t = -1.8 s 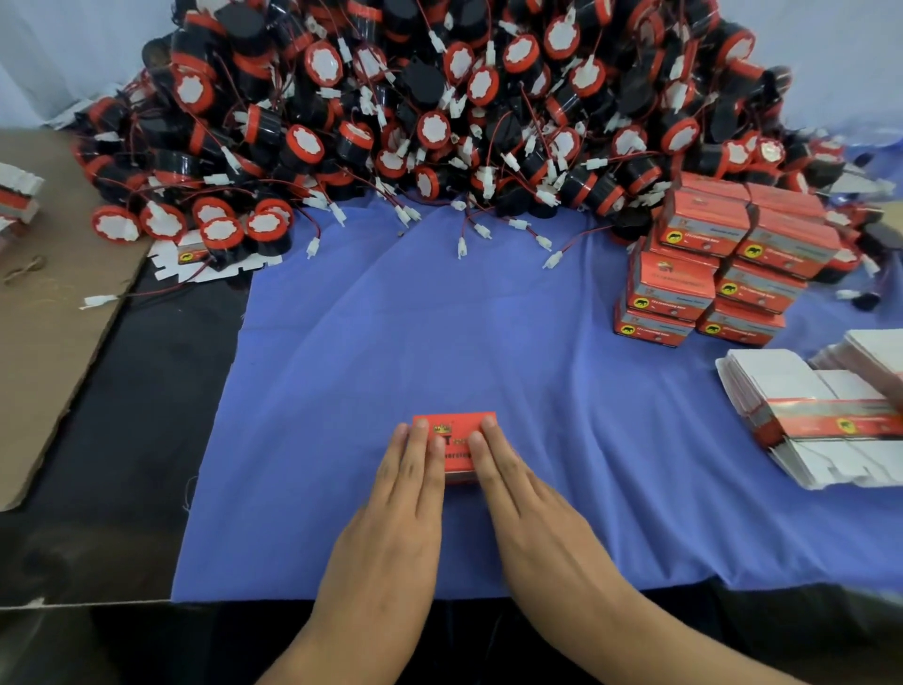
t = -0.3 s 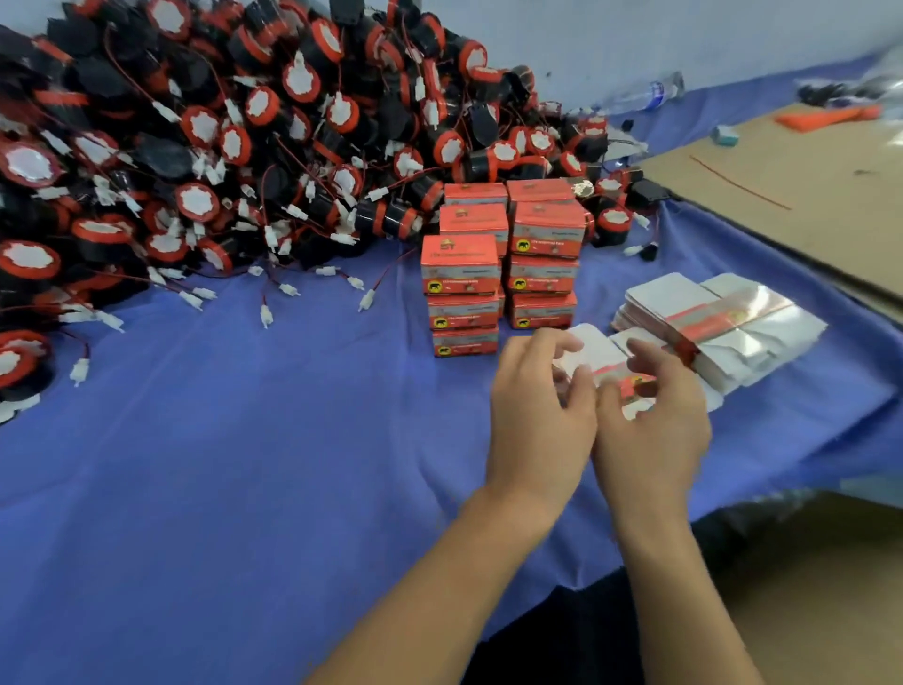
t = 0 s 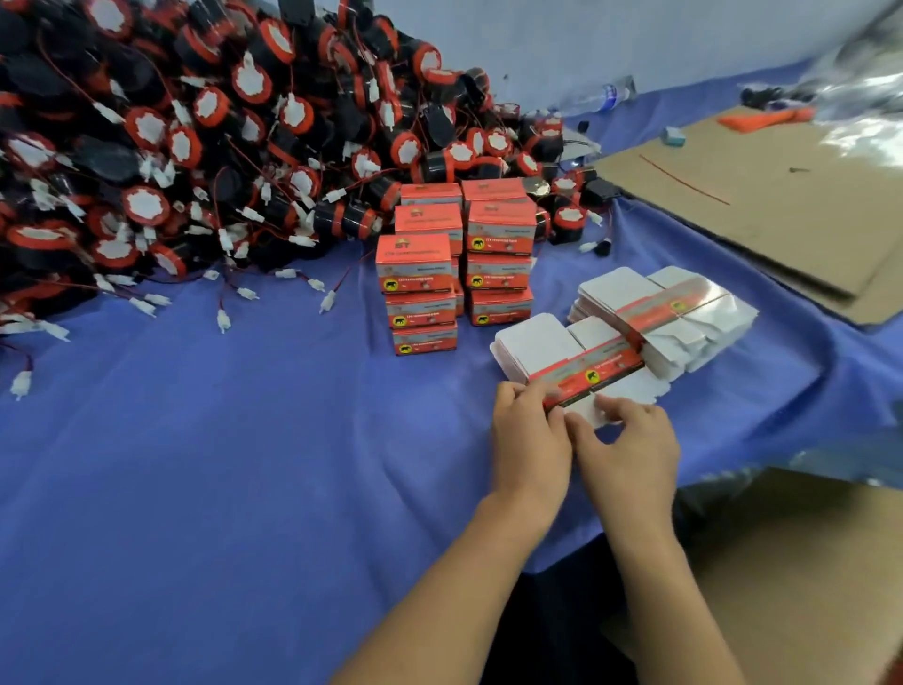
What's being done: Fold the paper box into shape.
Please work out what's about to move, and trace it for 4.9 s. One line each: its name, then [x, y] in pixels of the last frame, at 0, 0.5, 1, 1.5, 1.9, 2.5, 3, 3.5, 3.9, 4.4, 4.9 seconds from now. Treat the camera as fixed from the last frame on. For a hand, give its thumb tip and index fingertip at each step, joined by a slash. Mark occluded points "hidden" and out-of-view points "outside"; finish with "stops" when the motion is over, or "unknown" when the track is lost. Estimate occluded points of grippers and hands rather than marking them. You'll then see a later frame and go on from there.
red paper box: [581, 370] [592, 364] [547, 366] [302, 467] [202, 557] [199, 560] [91, 603] [99, 644] outside outside outside
left hand: [550, 408]/[560, 393] [564, 410]/[541, 372] [502, 411]/[490, 364] [225, 537]/[211, 470] [123, 625]/[109, 559] [147, 612]/[94, 548] outside outside/[45, 609] outside outside outside
right hand: [568, 413]/[595, 398] [577, 408]/[598, 385] [552, 408]/[574, 364] [313, 539]/[316, 420] [198, 639]/[214, 532] [190, 639]/[225, 530] [77, 620]/[76, 580] [79, 574]/[104, 512] outside/[116, 616] outside/[99, 638] outside/[47, 596]

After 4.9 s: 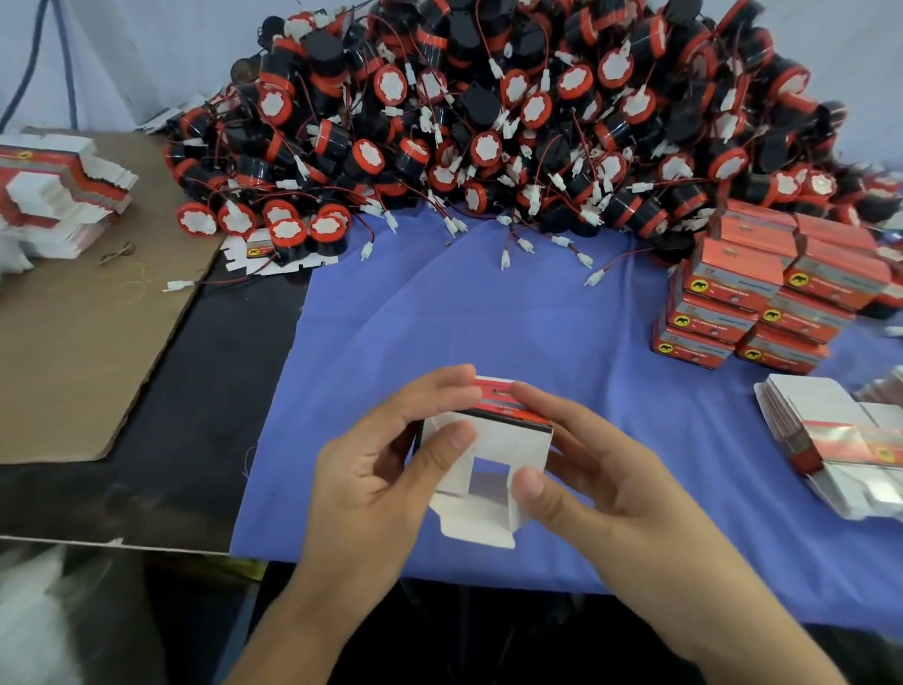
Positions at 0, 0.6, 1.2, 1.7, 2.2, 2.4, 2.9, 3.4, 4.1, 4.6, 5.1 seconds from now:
red paper box: [483, 452] [488, 451] [483, 451] [513, 442] [514, 440] [513, 442] [518, 406] [538, 438] [496, 444] [502, 458] [502, 458]
left hand: [464, 428]/[477, 391] [483, 462]/[511, 438] [477, 446]/[470, 429] [514, 470]/[520, 409] [495, 466]/[512, 419] [494, 468]/[510, 424] [524, 472]/[483, 381] [549, 528]/[502, 369] [485, 481]/[467, 445] [435, 450]/[420, 412] [453, 271]/[451, 250]
right hand: [516, 481]/[505, 392] [516, 466]/[515, 407] [536, 513]/[505, 471] [539, 464]/[543, 417] [521, 468]/[556, 405] [515, 472]/[550, 408] [532, 463]/[550, 383] [503, 490]/[572, 356] [505, 486]/[526, 440] [608, 440]/[574, 413] [486, 266]/[472, 264]

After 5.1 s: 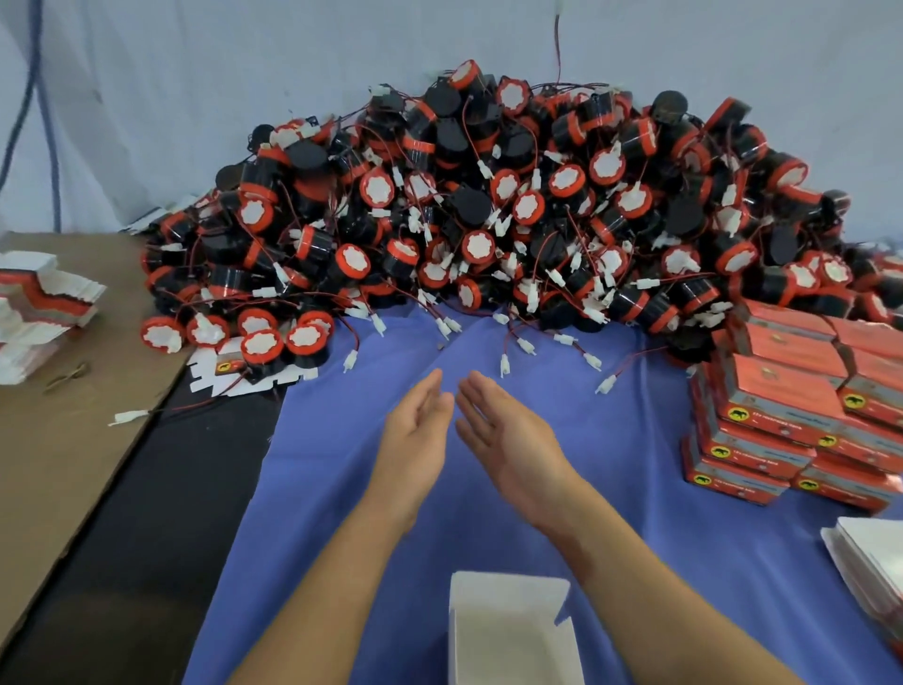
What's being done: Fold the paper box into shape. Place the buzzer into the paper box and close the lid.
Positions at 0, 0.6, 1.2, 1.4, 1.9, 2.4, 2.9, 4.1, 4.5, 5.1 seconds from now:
red paper box: [511, 643] [511, 643] [511, 643] [511, 643] [511, 643] [519, 608] [500, 593] [500, 579] [500, 567] [510, 590]
black and red wired buzzer: [401, 258] [405, 247] [440, 303] [475, 405] outside outside outside hidden hidden outside
left hand: [444, 394]/[441, 366] [411, 276]/[375, 234] [466, 335]/[439, 273] [475, 445]/[492, 364] [509, 672]/[547, 603] [455, 669]/[525, 636] [439, 677]/[541, 626] outside/[449, 672] outside/[463, 637] [483, 684]/[487, 642]
right hand: [481, 387]/[465, 379] [420, 282]/[413, 253] [484, 312]/[469, 308] [529, 357]/[512, 350] [585, 495]/[591, 524] [562, 578]/[585, 599] [522, 589]/[527, 597] [467, 643]/[463, 655] [487, 641]/[476, 628] [570, 595]/[568, 555]

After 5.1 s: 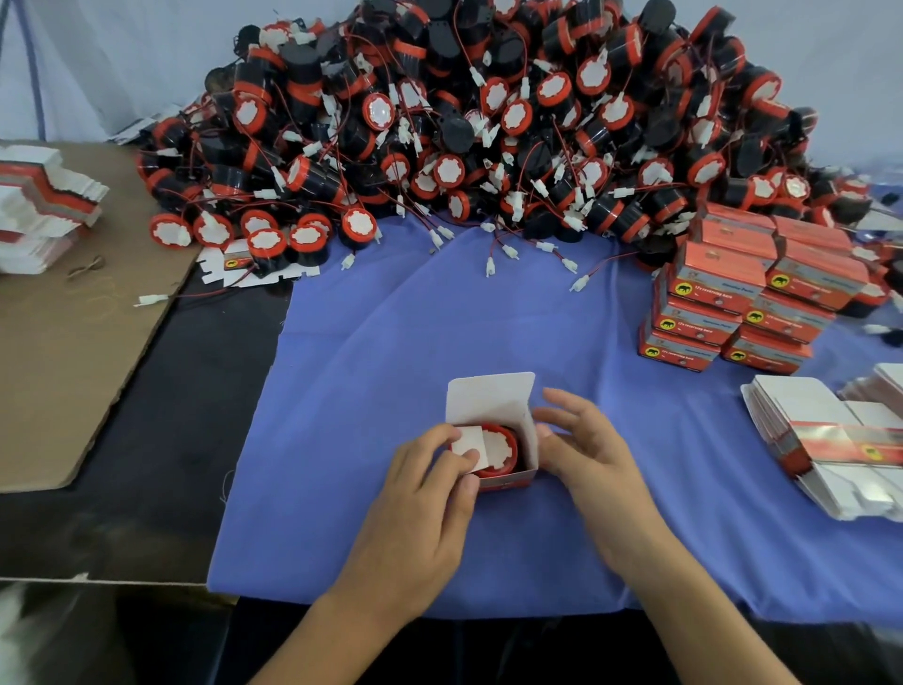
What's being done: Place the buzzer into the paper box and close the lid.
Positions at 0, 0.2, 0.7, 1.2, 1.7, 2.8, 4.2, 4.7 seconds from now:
red paper box: [492, 449] [489, 448] [491, 461] [493, 459] [495, 469] [489, 466] [622, 259] [624, 264]
left hand: [469, 474]/[473, 458] [472, 465]/[477, 456] [478, 506]/[480, 456] [470, 466]/[488, 430] [471, 451]/[485, 426] [465, 481]/[471, 467] [604, 262]/[617, 244] [767, 426]/[778, 412]
right hand: [539, 424]/[540, 396] [512, 437]/[513, 395] [518, 480]/[512, 434] [519, 471]/[503, 429] [525, 452]/[505, 424] [530, 523]/[510, 449] unknown

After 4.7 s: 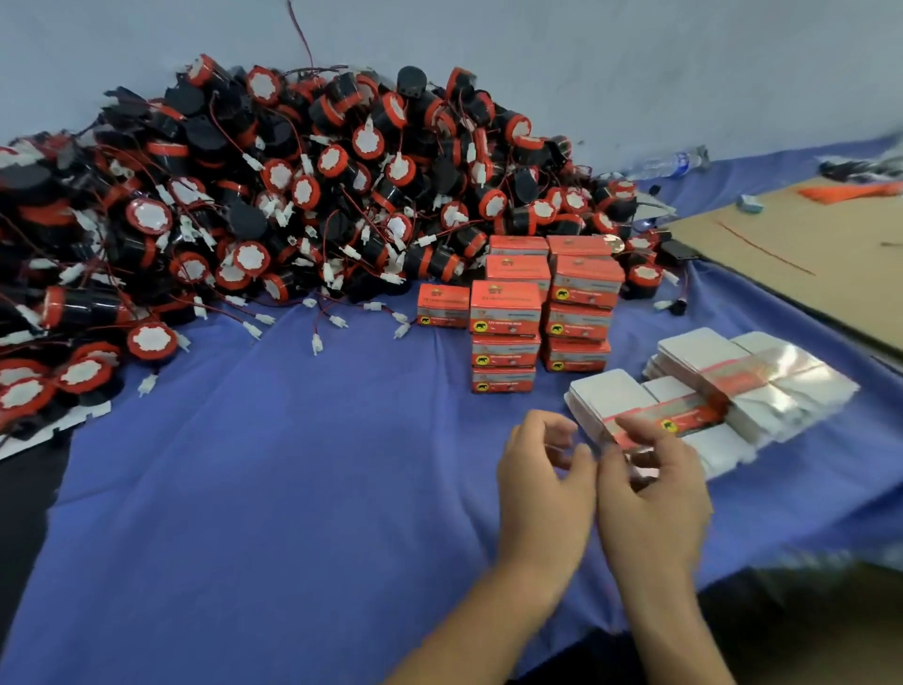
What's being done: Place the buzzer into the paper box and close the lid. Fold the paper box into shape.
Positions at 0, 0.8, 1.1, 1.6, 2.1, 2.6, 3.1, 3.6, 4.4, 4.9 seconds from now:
red paper box: [656, 421] [672, 406] [587, 415] [359, 516] [273, 565] [235, 614] outside [246, 657] [219, 655] outside
left hand: [580, 447]/[580, 434] [642, 453]/[622, 419] [543, 468]/[528, 419] [310, 596]/[281, 532] outside/[175, 565] outside/[179, 622] outside/[146, 637] outside/[187, 593] [208, 664]/[176, 607] outside/[185, 643]

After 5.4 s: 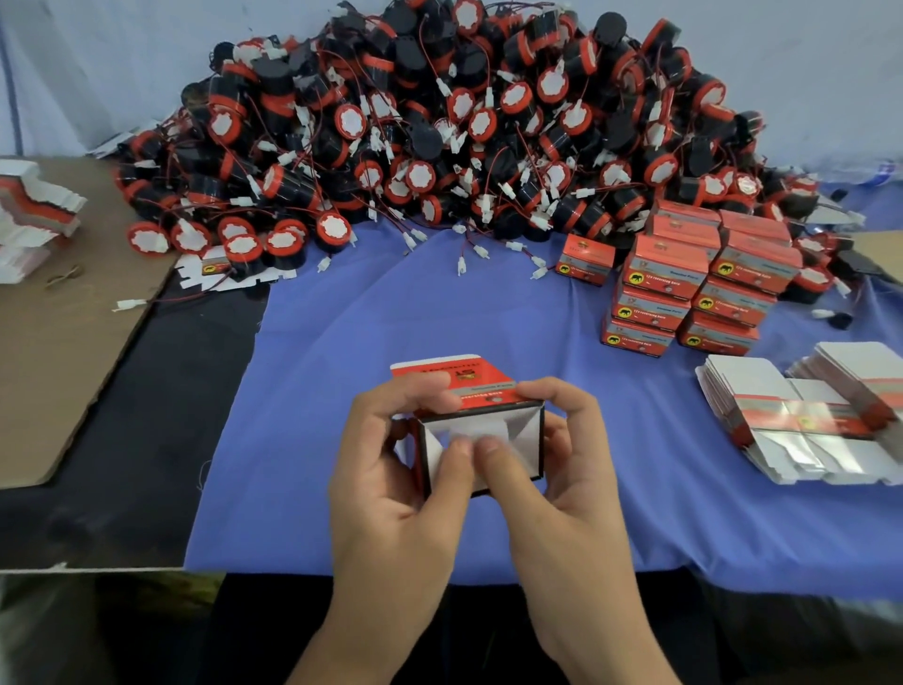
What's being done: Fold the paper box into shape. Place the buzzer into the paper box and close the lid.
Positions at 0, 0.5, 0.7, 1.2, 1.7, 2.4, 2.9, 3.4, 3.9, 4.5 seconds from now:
red paper box: [473, 428] [481, 413] [516, 418] [508, 440] [466, 410] [482, 467] [482, 467] [482, 467] [482, 467] [482, 446]
black and red wired buzzer: [333, 230] [333, 230] [333, 230] [333, 230] [333, 230] [333, 230] [333, 230] [332, 231] [397, 275] [460, 431]
left hand: [465, 440]/[449, 391] [469, 424]/[441, 377] [469, 425]/[477, 380] [505, 499]/[465, 399] [457, 459]/[434, 398] [393, 431]/[383, 397] [344, 268]/[319, 246] [347, 247]/[320, 226] [429, 299]/[393, 264] [494, 473]/[455, 437]
right hand: [478, 446]/[505, 399] [477, 466]/[538, 367] [485, 456]/[603, 344] [473, 506]/[526, 373] [490, 453]/[506, 409] [563, 444]/[535, 405] [371, 267]/[364, 248] [362, 253]/[346, 232] [458, 231]/[445, 233] [507, 355]/[506, 366]

